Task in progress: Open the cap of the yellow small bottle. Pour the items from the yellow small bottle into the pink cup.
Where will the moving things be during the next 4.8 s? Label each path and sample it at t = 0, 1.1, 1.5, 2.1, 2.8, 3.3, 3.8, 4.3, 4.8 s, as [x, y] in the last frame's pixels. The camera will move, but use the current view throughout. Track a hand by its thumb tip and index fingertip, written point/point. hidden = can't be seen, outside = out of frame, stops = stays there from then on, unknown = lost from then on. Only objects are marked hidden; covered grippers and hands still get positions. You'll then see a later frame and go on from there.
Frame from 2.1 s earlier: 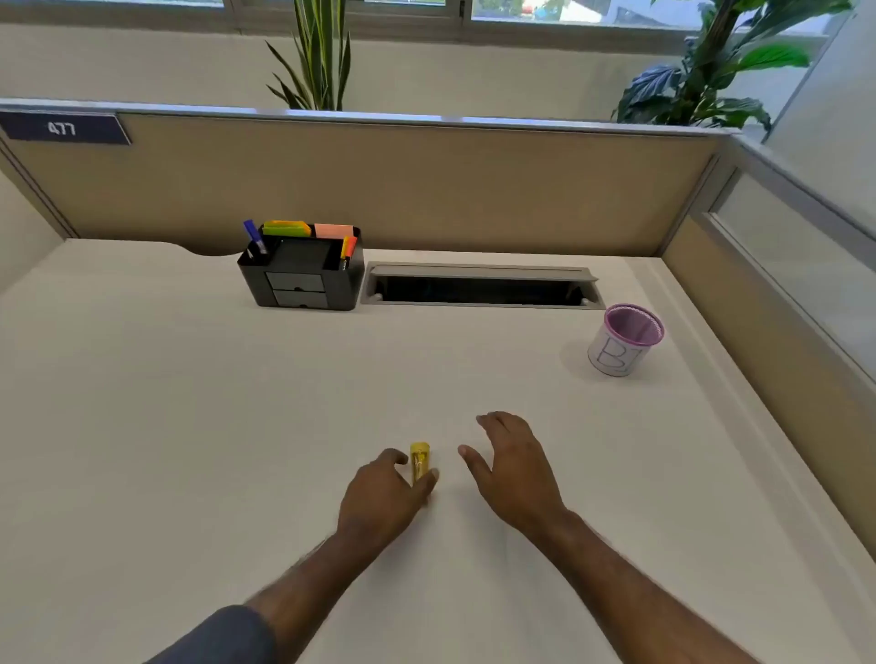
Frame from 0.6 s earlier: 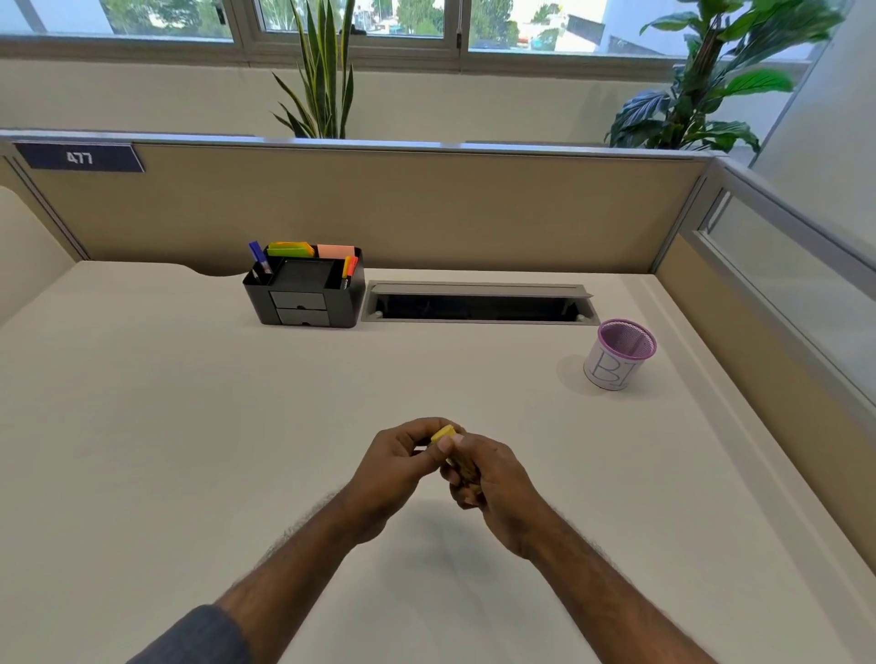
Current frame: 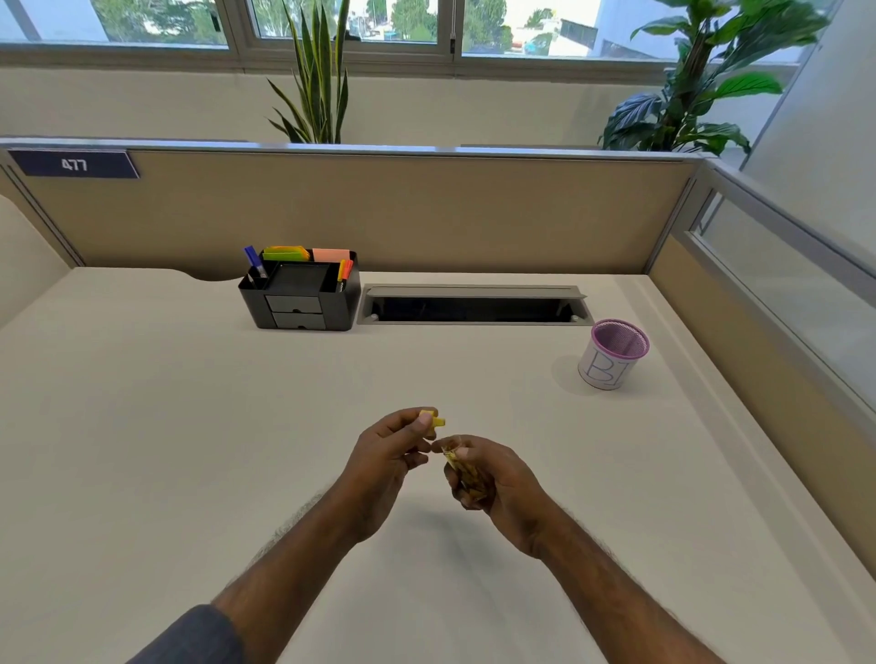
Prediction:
small yellow bottle: [464, 472] [474, 464] [522, 449] [623, 358] [632, 331] stops
yellow bottle cap: [435, 420] [403, 475] stops
left hand: [430, 422]/[442, 419] [414, 490]/[393, 452] [483, 440]/[459, 398] [499, 437]/[469, 400] stops
right hand: [458, 455]/[433, 453] [467, 479]/[466, 456] [516, 456]/[516, 429] [614, 364]/[619, 350] [638, 340]/[638, 325] [650, 342]/[641, 331] stops

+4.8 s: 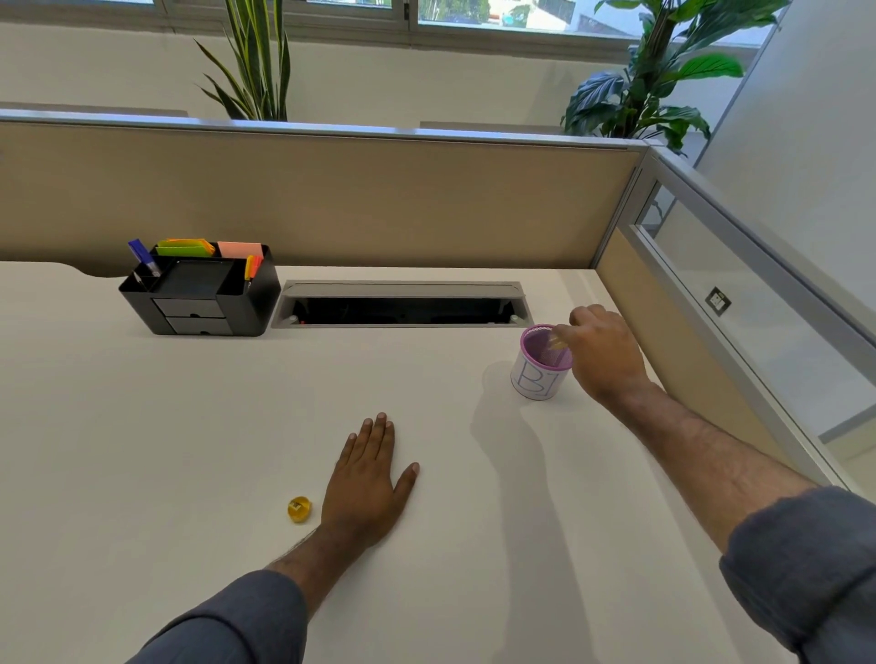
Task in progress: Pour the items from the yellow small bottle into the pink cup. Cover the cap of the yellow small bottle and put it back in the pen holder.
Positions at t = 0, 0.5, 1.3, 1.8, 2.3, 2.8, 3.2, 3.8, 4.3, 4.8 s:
small yellow bottle: [557, 342] [571, 344] [530, 365] [442, 394] [383, 426] [308, 419] [299, 405] stops
yellow bottle cap: [300, 509] [300, 509] [300, 510] [300, 510] [279, 468] [280, 398] [274, 394] [279, 403] [287, 410] [285, 409]
left hand: [411, 462]/[385, 417] [411, 463]/[384, 417] [374, 459]/[359, 420] [315, 534]/[315, 490] [289, 471]/[290, 452] [258, 393]/[276, 389] [254, 394]/[277, 389] [268, 411]/[286, 392] [276, 406]/[293, 401] [272, 397]/[294, 410]
right hand: [578, 348]/[567, 336] [590, 347]/[575, 341] [525, 368]/[528, 347] [440, 398]/[443, 373] [382, 428]/[379, 402] [304, 424]/[300, 393] [299, 414]/[305, 387] stops

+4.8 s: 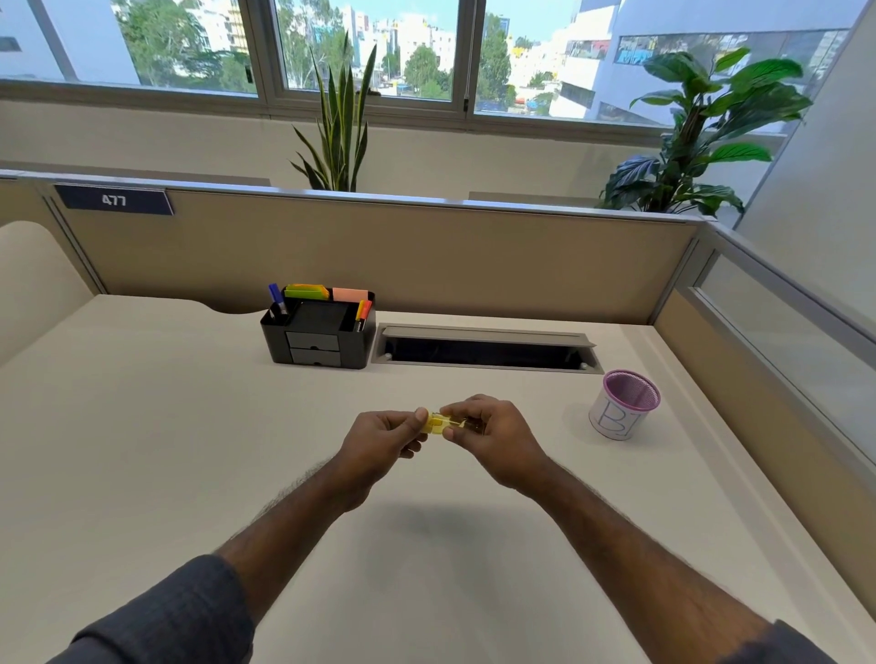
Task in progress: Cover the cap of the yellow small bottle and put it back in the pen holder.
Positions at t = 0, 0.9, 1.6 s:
small yellow bottle: [443, 424] [404, 386] [326, 312]
yellow bottle cap: [428, 423] [379, 384] [309, 307]
left hand: [423, 411]/[435, 424] [373, 384]/[381, 375] [301, 307]/[305, 294]
right hand: [446, 429]/[444, 407] [415, 393]/[416, 374] [334, 316]/[332, 308]

